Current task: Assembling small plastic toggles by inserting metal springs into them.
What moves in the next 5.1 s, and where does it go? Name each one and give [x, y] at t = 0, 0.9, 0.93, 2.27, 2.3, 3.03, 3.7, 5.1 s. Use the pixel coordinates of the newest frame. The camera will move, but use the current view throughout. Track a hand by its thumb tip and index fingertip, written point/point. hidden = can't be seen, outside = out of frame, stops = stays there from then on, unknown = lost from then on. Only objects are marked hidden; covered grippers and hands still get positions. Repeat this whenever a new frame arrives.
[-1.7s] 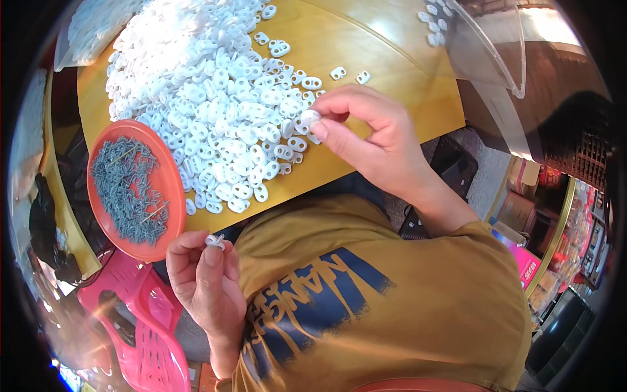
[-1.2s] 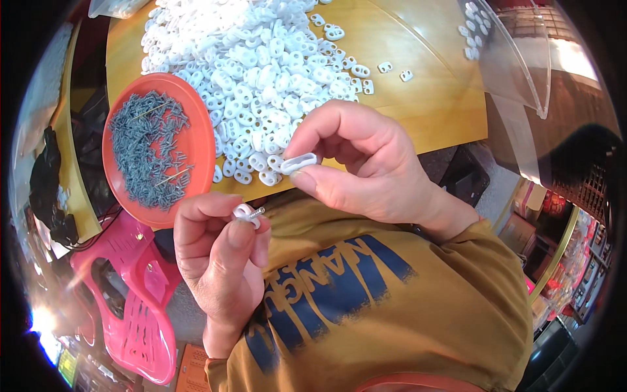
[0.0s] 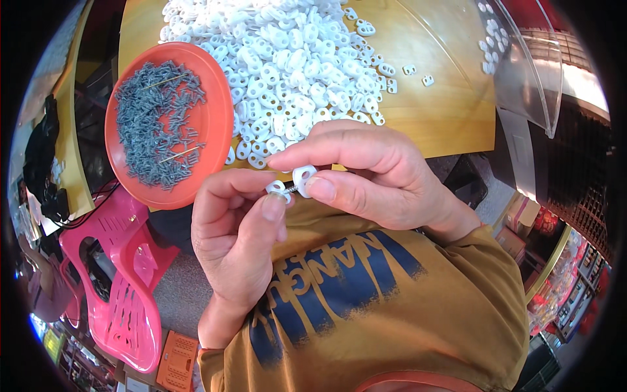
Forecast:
white oval toggle shell: [304, 180] [291, 183] [291, 184] [284, 197] [283, 197] [281, 199] [278, 199] [249, 178]
white two-hole toggle plunger: [278, 191] [280, 197] [281, 198] [281, 211] [280, 210] [280, 214] [277, 209] [248, 181]
left hand: [273, 200]/[261, 177] [270, 214]/[261, 180] [270, 214]/[261, 181] [275, 230]/[262, 174] [274, 230]/[262, 176] [269, 228]/[256, 175] [270, 230]/[263, 191] [252, 186]/[250, 168]
right hand: [318, 189]/[285, 168] [312, 197]/[289, 172] [311, 197]/[289, 173] [306, 218]/[265, 183] [306, 219]/[262, 182] [304, 226]/[256, 183] [296, 216]/[255, 176] [259, 191]/[240, 174]

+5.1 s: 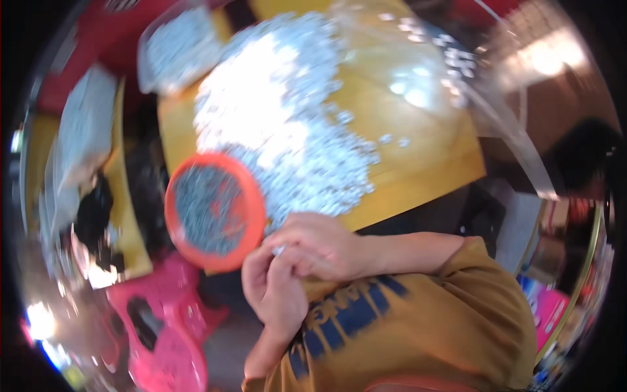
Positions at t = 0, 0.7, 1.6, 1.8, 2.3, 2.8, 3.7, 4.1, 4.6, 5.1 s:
white oval toggle shell: [278, 250] [463, 85] [413, 95] stops
white two-hole toggle plunger: [404, 142] [404, 142] [400, 147] [385, 182] [337, 273] [323, 285] [302, 287] [297, 280] [288, 277] [290, 271]
left hand: [282, 255]/[279, 244] [307, 248]/[302, 232] [354, 246]/[350, 234] [356, 252]/[354, 239] [339, 274]/[337, 258] [324, 286]/[321, 278] [301, 288]/[297, 285] [296, 282]/[294, 271] [288, 280]/[289, 271] [291, 274]/[292, 265]
right hand: [285, 257]/[273, 248] [476, 89]/[473, 77] [405, 152]/[404, 146] [404, 148]/[408, 145] [345, 270]/[339, 271] [333, 285]/[324, 269] [323, 251]/[318, 248] [291, 234]/[284, 229] [243, 198]/[239, 194] [243, 212]/[242, 207]

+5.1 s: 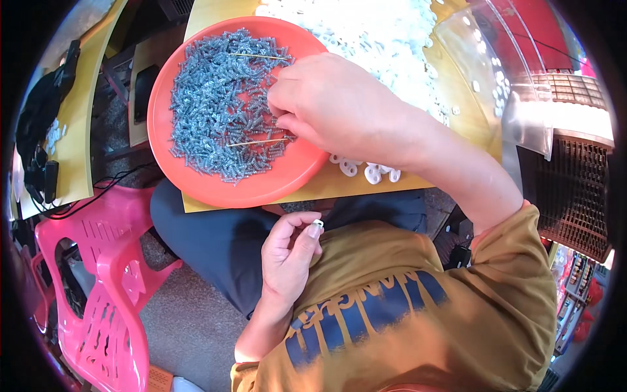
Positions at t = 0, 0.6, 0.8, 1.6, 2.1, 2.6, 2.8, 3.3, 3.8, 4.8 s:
white two-hole toggle plunger: [317, 224] [320, 233] [309, 241] [267, 189] hidden hidden hidden [344, 240] [343, 245] [336, 257]
small metal spring: hidden hidden [281, 114] [287, 175] [250, 133] [282, 184] [313, 201] [379, 237] [367, 244] [356, 260]
left hand: [316, 228]/[317, 217] [318, 238]/[319, 226] [309, 245]/[309, 233] [261, 196]/[253, 149] [234, 152]/[233, 137] [260, 194]/[245, 191] [304, 221]/[295, 211] [343, 252]/[324, 217] [341, 257]/[324, 225] [329, 264]/[322, 248]
right hand: [295, 115]/[294, 109] [290, 116]/[290, 108] [302, 112]/[304, 109] [302, 176]/[295, 175] [263, 131]/[262, 139] [313, 190]/[296, 199] [344, 214]/[331, 213] [399, 229]/[382, 226] [384, 240]/[372, 242] [368, 259]/[372, 252]

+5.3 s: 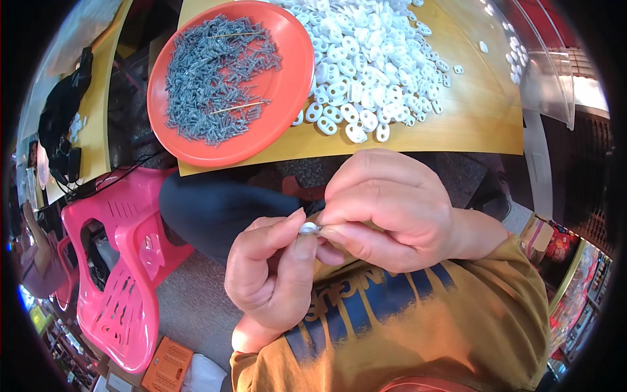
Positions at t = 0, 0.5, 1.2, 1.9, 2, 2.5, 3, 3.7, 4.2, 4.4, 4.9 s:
white two-hole toggle plunger: [309, 228] [294, 230] [295, 228] [295, 218] [294, 223] [310, 200] [309, 200] [376, 289] [348, 283] [345, 285] [338, 226]
small metal spring: [320, 227] [307, 227] [307, 220] [307, 213] hidden hidden hidden [401, 295] [362, 286] [361, 283] hidden
left hand: [306, 239]/[298, 218] [288, 242]/[276, 220] [294, 242]/[277, 213] [296, 232]/[282, 206] [295, 234]/[282, 209] [310, 210]/[305, 192] [306, 209]/[303, 191] [365, 293]/[377, 283] [342, 289]/[347, 280] [341, 290]/[341, 281] [341, 236]/[336, 220]
right hand: [335, 224]/[336, 218] [325, 231]/[315, 219] [326, 225]/[320, 213] [323, 212]/[322, 210] [320, 219]/[320, 213] [321, 202]/[326, 198] [326, 206]/[328, 203] [413, 295]/[417, 292] [380, 293]/[384, 287] [380, 303]/[383, 292] [376, 231]/[377, 227]

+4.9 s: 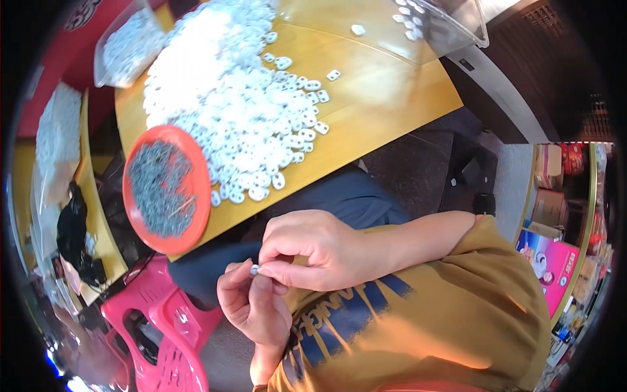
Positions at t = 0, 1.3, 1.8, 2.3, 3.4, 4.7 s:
white two-hole toggle plunger: [255, 269] [250, 208] [254, 209] [253, 205] [245, 222] [248, 225]
small metal spring: hidden [257, 206] [260, 208] [262, 203] [254, 216] [255, 221]
white oval toggle shell: hidden hidden [306, 118] [296, 129] [247, 202] [251, 211]
left hand: [263, 275]/[247, 267] [251, 214]/[239, 198] [256, 216]/[243, 200] [254, 214]/[240, 196] [249, 231]/[231, 212] [250, 233]/[233, 217]
right hand: [273, 268]/[275, 264] [330, 116]/[334, 110] [316, 123]/[320, 117] [305, 134]/[298, 116] [255, 195]/[240, 190] [252, 201]/[250, 213]

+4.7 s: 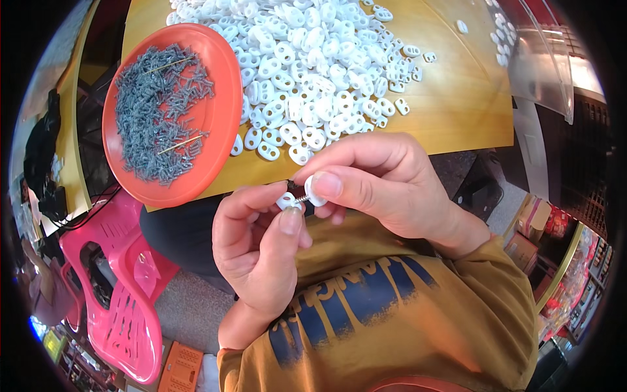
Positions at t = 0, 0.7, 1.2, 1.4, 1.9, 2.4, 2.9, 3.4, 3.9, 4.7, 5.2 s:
white two-hole toggle plunger: [289, 203] [291, 198] [296, 203] [300, 208] [303, 217] [307, 224] [310, 229] [310, 233] [309, 241] [299, 204] [298, 162]
white oval toggle shell: [315, 190] [310, 186] [312, 192] [312, 194] [311, 201] [310, 208] [310, 215] [310, 220] [312, 230] [298, 201] [297, 160]
left hand: [289, 213]/[270, 185] [295, 211]/[279, 180] [297, 219]/[281, 183] [297, 225]/[280, 186] [309, 234]/[273, 193] [304, 235]/[286, 181] [303, 249]/[292, 195] [305, 250]/[292, 207] [308, 259]/[288, 219] [280, 218]/[282, 183] unknown
right hand: [326, 179]/[308, 191] [319, 186]/[308, 170] [332, 201]/[310, 178] [331, 207]/[308, 183] [328, 213]/[303, 196] [328, 232]/[311, 203] [326, 244]/[302, 211] [326, 242]/[302, 213] [327, 244]/[304, 223] [307, 217]/[293, 192] [309, 179]/[302, 147]

